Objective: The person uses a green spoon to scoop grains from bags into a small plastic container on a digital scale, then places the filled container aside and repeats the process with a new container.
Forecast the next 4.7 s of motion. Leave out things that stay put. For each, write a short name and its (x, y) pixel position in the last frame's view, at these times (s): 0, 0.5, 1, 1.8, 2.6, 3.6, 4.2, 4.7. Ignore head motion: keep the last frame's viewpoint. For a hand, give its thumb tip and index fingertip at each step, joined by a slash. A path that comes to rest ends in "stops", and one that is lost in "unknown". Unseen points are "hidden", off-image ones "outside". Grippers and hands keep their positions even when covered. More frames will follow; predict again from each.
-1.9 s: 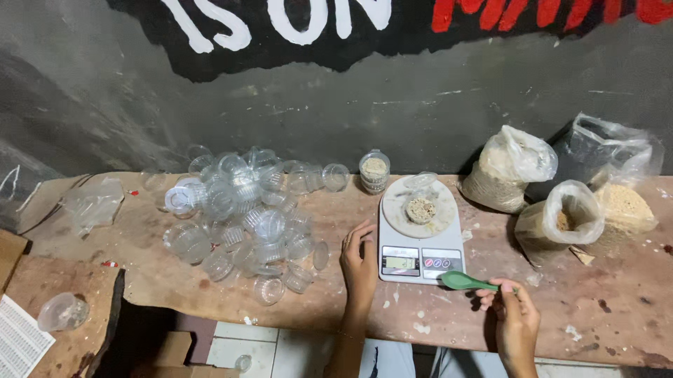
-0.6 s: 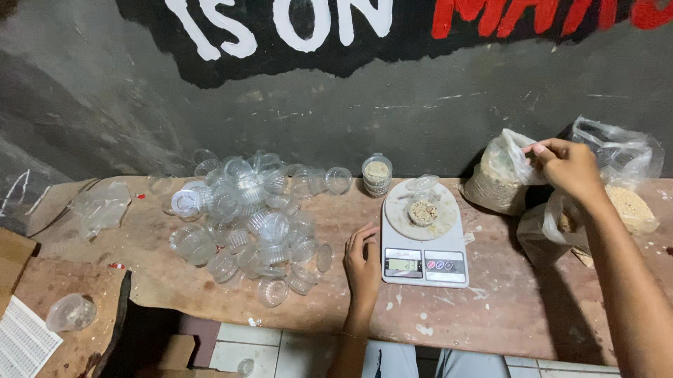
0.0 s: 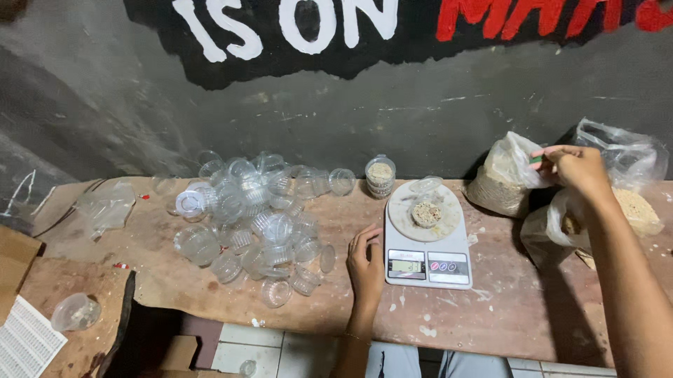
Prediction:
green plastic spoon: (537, 162) (554, 154) (567, 157) (450, 204) (455, 201) (565, 144) (538, 161) (538, 161)
left hand: (373, 246)/(381, 232) (374, 246)/(381, 232) (374, 247)/(381, 233) (373, 244)/(380, 233) (373, 244)/(380, 234) (373, 247)/(380, 233) (374, 242)/(377, 230) (399, 227)/(400, 208)
right hand: (552, 155)/(532, 154) (588, 147)/(567, 146) (610, 154)/(591, 151) (476, 193)/(462, 195) (484, 188)/(470, 191) (613, 138)/(593, 138) (489, 206)/(489, 188) (421, 231)/(441, 208)

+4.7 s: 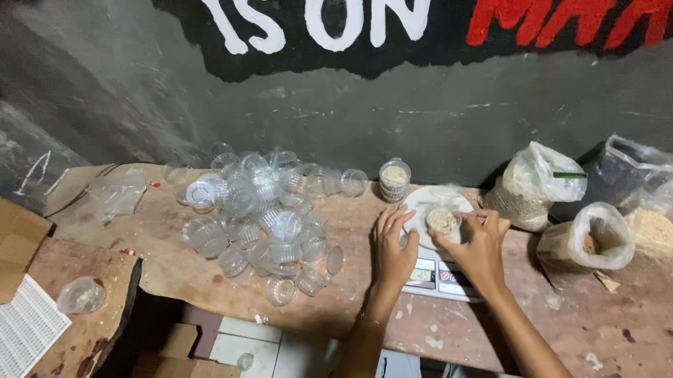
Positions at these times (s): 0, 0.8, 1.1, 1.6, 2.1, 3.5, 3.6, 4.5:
small clear lidded plastic container: (443, 220) (443, 220) (443, 219) (451, 215) (451, 223) (394, 168) stops
small clear lidded plastic container: (352, 183) (352, 183) (352, 183) (352, 183) (352, 183) (357, 185) (358, 184) (420, 246)
left hand: (413, 232)/(415, 214) (427, 218)/(431, 209) (433, 218)/(428, 210) (442, 211)/(437, 199) (444, 216)/(437, 205) (365, 197)/(356, 168) (366, 195)/(357, 170) (408, 226)/(435, 237)
right hand: (434, 239)/(456, 216) (444, 237)/(450, 222) (457, 217)/(463, 207) (453, 210)/(455, 202) (451, 219)/(454, 210) (536, 304)/(524, 297) (536, 304)/(523, 298) (469, 287)/(460, 274)

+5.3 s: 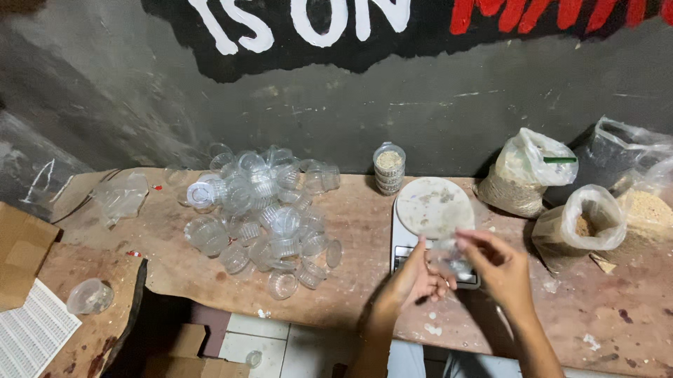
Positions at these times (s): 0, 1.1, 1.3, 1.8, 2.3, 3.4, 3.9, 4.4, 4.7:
green plastic spoon: (556, 160) (556, 160) (556, 160) (556, 160) (556, 160) (551, 149) (555, 154) (556, 155) (571, 155)
small clear lidded plastic container: (446, 259) (434, 211) stops
left hand: (421, 237)/(461, 259) (384, 242)/(392, 248) (361, 241)/(395, 258) (366, 247)/(393, 251) (368, 249)/(395, 253) (480, 245)/(493, 227) (525, 238)/(532, 195) (526, 232)/(534, 193) (523, 228)/(534, 198)
right hand: (462, 247)/(458, 233) (469, 207)/(466, 200) (476, 256)/(466, 251) (477, 289)/(472, 279) (494, 249)/(490, 237) (563, 135)/(564, 144) (569, 140)/(551, 154) (581, 153)/(559, 151) (604, 146)/(585, 151)

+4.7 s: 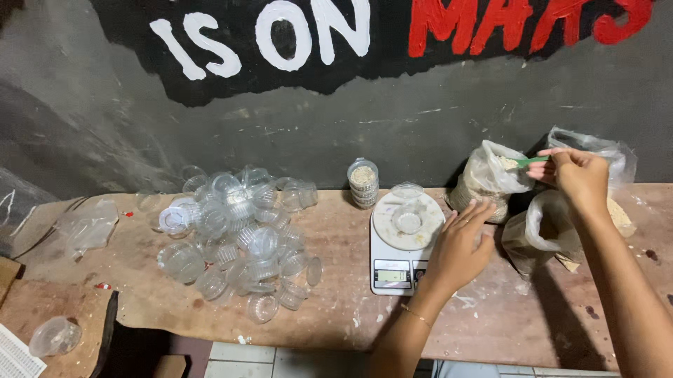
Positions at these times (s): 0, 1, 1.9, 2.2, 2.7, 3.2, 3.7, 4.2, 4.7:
green plastic spoon: (527, 162) (442, 205) (431, 206) (429, 208) (535, 153) (509, 156) (511, 157) stops
left hand: (487, 234)/(495, 205) (376, 237)/(385, 217) (373, 246)/(387, 222) (374, 247)/(387, 222) (372, 247)/(386, 225) (379, 249)/(389, 224) (386, 252)/(392, 224) stops
right hand: (555, 151)/(538, 157) (468, 197)/(454, 200) (451, 202)/(441, 204) (447, 206)/(439, 207) (577, 152)/(560, 153) (514, 149)/(506, 152) (508, 159)/(502, 166) (518, 163)/(504, 164) (533, 161)/(520, 156)

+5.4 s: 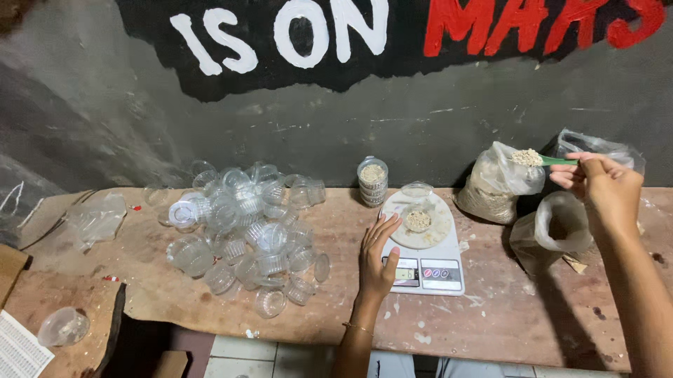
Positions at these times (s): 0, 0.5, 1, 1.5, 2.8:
green plastic spoon: (549, 161) (471, 196) (440, 209) (443, 204) (524, 201)
right hand: (582, 159)/(566, 159) (495, 194)/(480, 193) (460, 200)/(447, 201) (464, 199)/(452, 198) (571, 212)/(553, 210)

